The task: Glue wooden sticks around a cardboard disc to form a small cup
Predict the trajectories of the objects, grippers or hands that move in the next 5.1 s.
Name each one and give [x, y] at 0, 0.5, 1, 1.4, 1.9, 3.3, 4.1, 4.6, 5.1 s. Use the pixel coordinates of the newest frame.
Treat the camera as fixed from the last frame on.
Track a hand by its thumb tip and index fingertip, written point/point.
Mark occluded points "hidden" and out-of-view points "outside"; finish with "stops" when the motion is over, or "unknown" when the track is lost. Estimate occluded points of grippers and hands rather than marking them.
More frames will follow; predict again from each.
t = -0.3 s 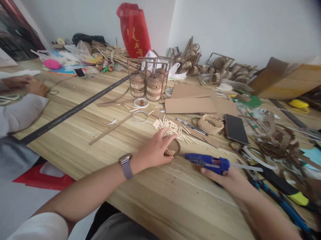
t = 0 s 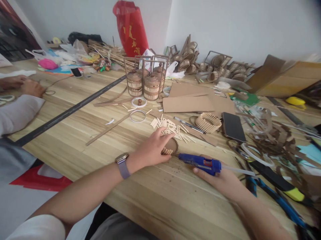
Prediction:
blue hot glue gun: [203, 163] [200, 164] [200, 164] [199, 164] [199, 164] [192, 176] stops
short wooden stick: hidden hidden hidden hidden hidden hidden [183, 148] [175, 152] [174, 153]
right hand: [193, 167]/[191, 164] [192, 168]/[192, 165] [191, 168]/[190, 165] [190, 168]/[192, 168] [190, 168]/[192, 166] [194, 139]/[190, 138] [185, 150]/[181, 152] [178, 152]/[176, 156] [177, 152]/[174, 156]

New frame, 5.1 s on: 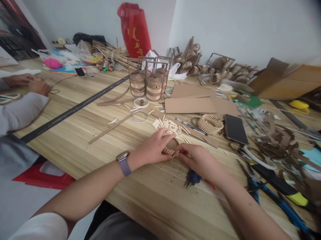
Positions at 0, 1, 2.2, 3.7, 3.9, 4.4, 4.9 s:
blue hot glue gun: [194, 177] [194, 177] [204, 169] [212, 162] [207, 166] [203, 167] [203, 167]
right hand: [179, 153]/[176, 157] [177, 152]/[176, 154] [213, 179]/[214, 176] [199, 165]/[194, 160] [195, 169]/[198, 171] [192, 170]/[200, 175] [191, 170]/[199, 174]

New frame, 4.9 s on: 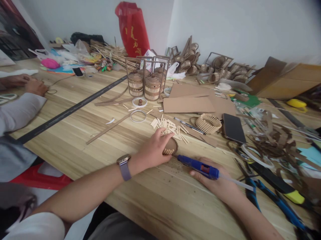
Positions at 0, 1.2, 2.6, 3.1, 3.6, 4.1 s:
short wooden stick: hidden hidden hidden [186, 142] [180, 151] [174, 153]
right hand: [189, 169]/[198, 174] [189, 168]/[197, 175] [193, 141]/[192, 144] [189, 144]/[186, 144] [182, 153]/[180, 156] [175, 153]/[175, 157]

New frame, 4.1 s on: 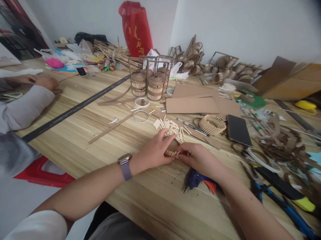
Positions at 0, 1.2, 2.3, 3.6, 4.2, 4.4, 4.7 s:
blue hot glue gun: [200, 178] [200, 178] [202, 174] [206, 166] [204, 167] stops
right hand: [178, 155]/[178, 159] [176, 154]/[177, 159] [211, 183]/[212, 183] [197, 170]/[195, 169] stops

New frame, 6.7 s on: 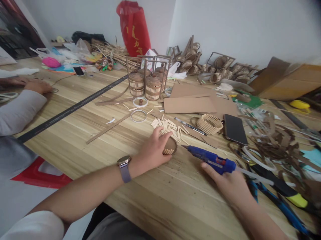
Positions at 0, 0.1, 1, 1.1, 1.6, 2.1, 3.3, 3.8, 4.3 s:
blue hot glue gun: [214, 161] [212, 162] [197, 173] stops
short wooden stick: hidden hidden [184, 141] [184, 143] [180, 149] [175, 152] stops
right hand: [201, 163]/[201, 163] [204, 167]/[203, 171] [189, 143]/[185, 141] [189, 145]/[185, 144] [184, 151]/[181, 154] [176, 152]/[175, 155] stops

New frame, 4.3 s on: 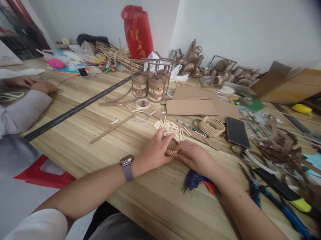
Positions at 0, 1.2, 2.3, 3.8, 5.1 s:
blue hot glue gun: [198, 180] [201, 173] [211, 161] [203, 166] [202, 166]
right hand: [176, 154]/[176, 156] [211, 183]/[212, 184] [201, 166]/[198, 166] [193, 168]/[194, 169] [193, 168]/[194, 168]

